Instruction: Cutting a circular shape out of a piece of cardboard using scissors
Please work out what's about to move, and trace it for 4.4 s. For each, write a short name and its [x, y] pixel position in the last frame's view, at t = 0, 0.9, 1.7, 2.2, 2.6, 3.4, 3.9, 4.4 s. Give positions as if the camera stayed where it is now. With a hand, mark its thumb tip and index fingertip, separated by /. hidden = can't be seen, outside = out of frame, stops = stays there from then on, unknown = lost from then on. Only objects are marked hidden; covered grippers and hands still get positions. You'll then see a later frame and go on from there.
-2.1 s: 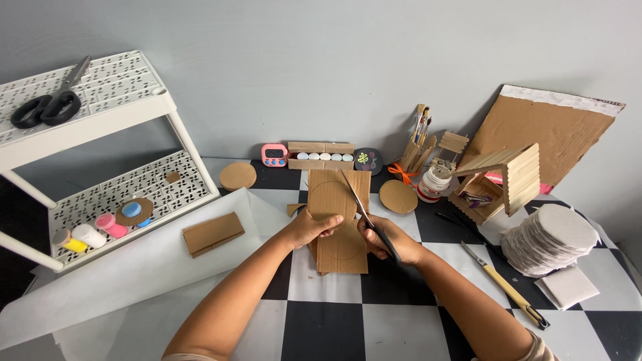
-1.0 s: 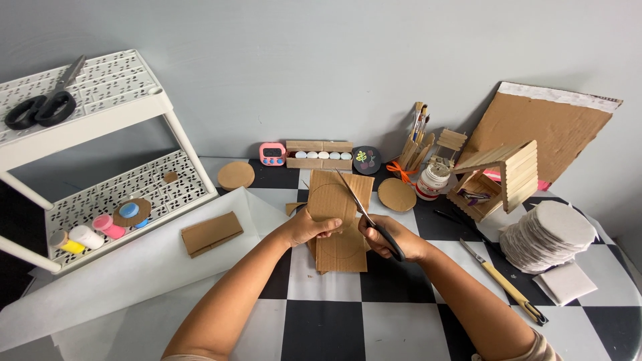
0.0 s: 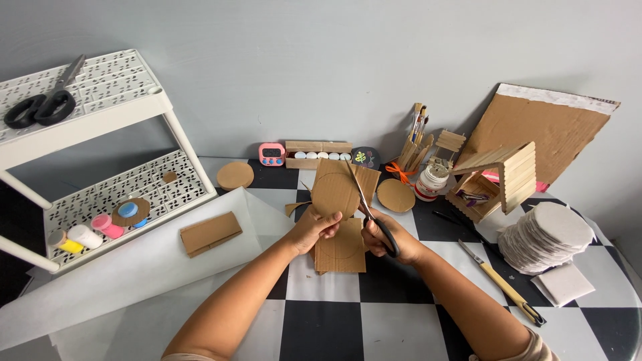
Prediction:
left hand: [346, 214]/[340, 221] [356, 212]/[349, 231] [354, 217]/[341, 231] [348, 221]/[337, 224] [344, 223]/[337, 222] [338, 224]/[335, 221] [335, 221]/[332, 220] [348, 209]/[345, 219]
right hand: [367, 218]/[349, 210] [369, 215]/[348, 220] [363, 223]/[361, 233] [362, 225]/[363, 233] [361, 226]/[364, 233] [363, 226]/[365, 236] [363, 228]/[364, 235] [359, 228]/[353, 234]

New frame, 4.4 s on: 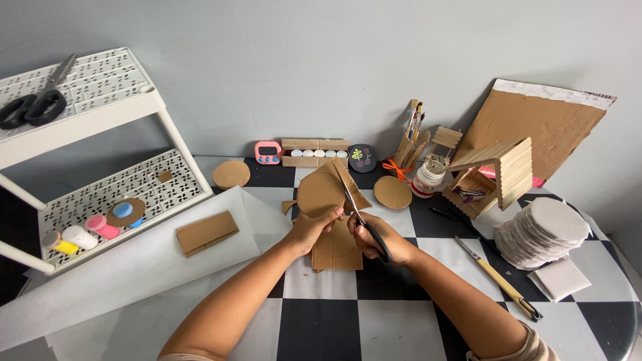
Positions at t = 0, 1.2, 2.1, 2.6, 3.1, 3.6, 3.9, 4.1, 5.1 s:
left hand: [345, 206]/[342, 216] [342, 211]/[338, 219] [348, 217]/[340, 227] [348, 218]/[344, 224] [346, 222]/[341, 230] [344, 208]/[339, 216] [344, 206]/[339, 224] [346, 212]/[341, 227] [341, 212]/[333, 226]

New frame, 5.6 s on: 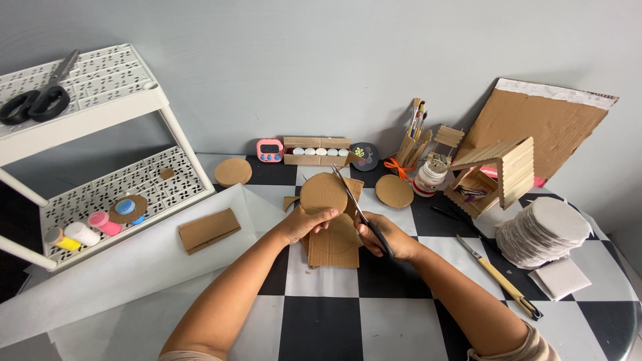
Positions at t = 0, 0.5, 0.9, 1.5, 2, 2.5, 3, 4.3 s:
left hand: [336, 211]/[327, 221] [341, 200]/[339, 214] [342, 207]/[339, 218] [338, 208]/[335, 217] [339, 212]/[334, 220] [341, 218]/[335, 225] [338, 220]/[333, 224] [324, 193]/[321, 214]

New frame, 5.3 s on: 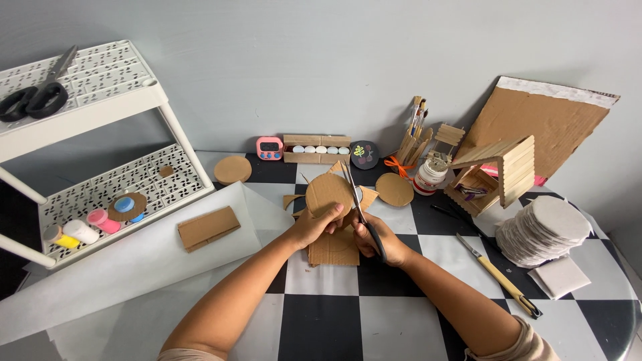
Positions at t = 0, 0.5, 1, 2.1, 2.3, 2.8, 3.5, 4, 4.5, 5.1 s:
black-handled scissors: [361, 214] [363, 214] [362, 213] [396, 193] [391, 195] [444, 183] [421, 182] [418, 183] [390, 196] [379, 204]
cardboard circle cutout: [329, 196] [331, 196] [331, 196] [325, 192] [345, 209] [404, 191] [395, 189] stops
cardboard offcut with round hole: [367, 199] [369, 199] [369, 199] [352, 216] [357, 214] [370, 209] [354, 196] [382, 242] [361, 255] [361, 255]
bunch of curved cardboard scraps: [291, 201] [291, 201] [291, 201] [291, 201] [291, 201] [291, 201] [291, 201] [291, 201] [321, 198] [323, 176]
left hand: [342, 204]/[339, 223] [341, 202]/[341, 224] [343, 204]/[339, 226] [340, 201]/[334, 215] [355, 223]/[342, 237] [355, 221]/[356, 212] [337, 213]/[343, 199] [357, 251]/[366, 237] [319, 202]/[319, 190] [302, 176]/[314, 176]
right hand: [355, 221]/[354, 229] [360, 221]/[357, 229] [357, 220]/[357, 229] [376, 197]/[379, 193] [364, 211]/[372, 201] [419, 195]/[427, 190] [406, 197]/[415, 195] [412, 195]/[423, 190] [383, 209]/[388, 199] [373, 215]/[378, 203]

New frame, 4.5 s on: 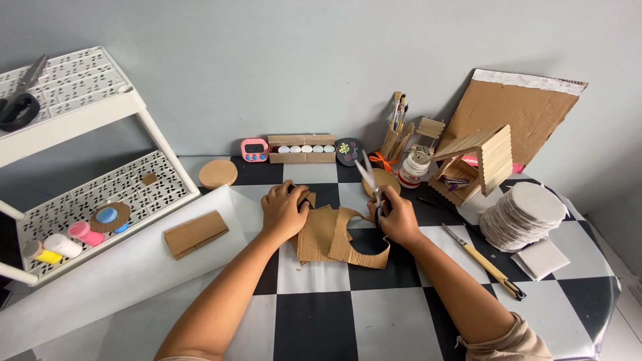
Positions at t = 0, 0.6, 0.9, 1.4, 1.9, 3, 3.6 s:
black-handled scissors: [376, 193] [366, 201] [369, 195] [369, 197] [365, 201] [360, 206] [359, 205]
cardboard square with traced circle: [318, 236] [318, 236] [318, 236] [314, 226] [303, 170] [324, 174] [323, 176]
bunch of curved cardboard scraps: [305, 200] [305, 178] [347, 240] stops
left hand: [306, 203]/[305, 190] [287, 178]/[299, 177] [334, 202]/[341, 189] [325, 213]/[317, 201] [285, 173]/[277, 169] [327, 194]/[322, 196] [324, 195]/[322, 193]
right hand: [370, 206]/[375, 196] [361, 212]/[365, 200] [364, 211]/[369, 196] [361, 217]/[362, 202] [357, 222]/[356, 205] [353, 213]/[353, 219] [352, 215]/[356, 220]

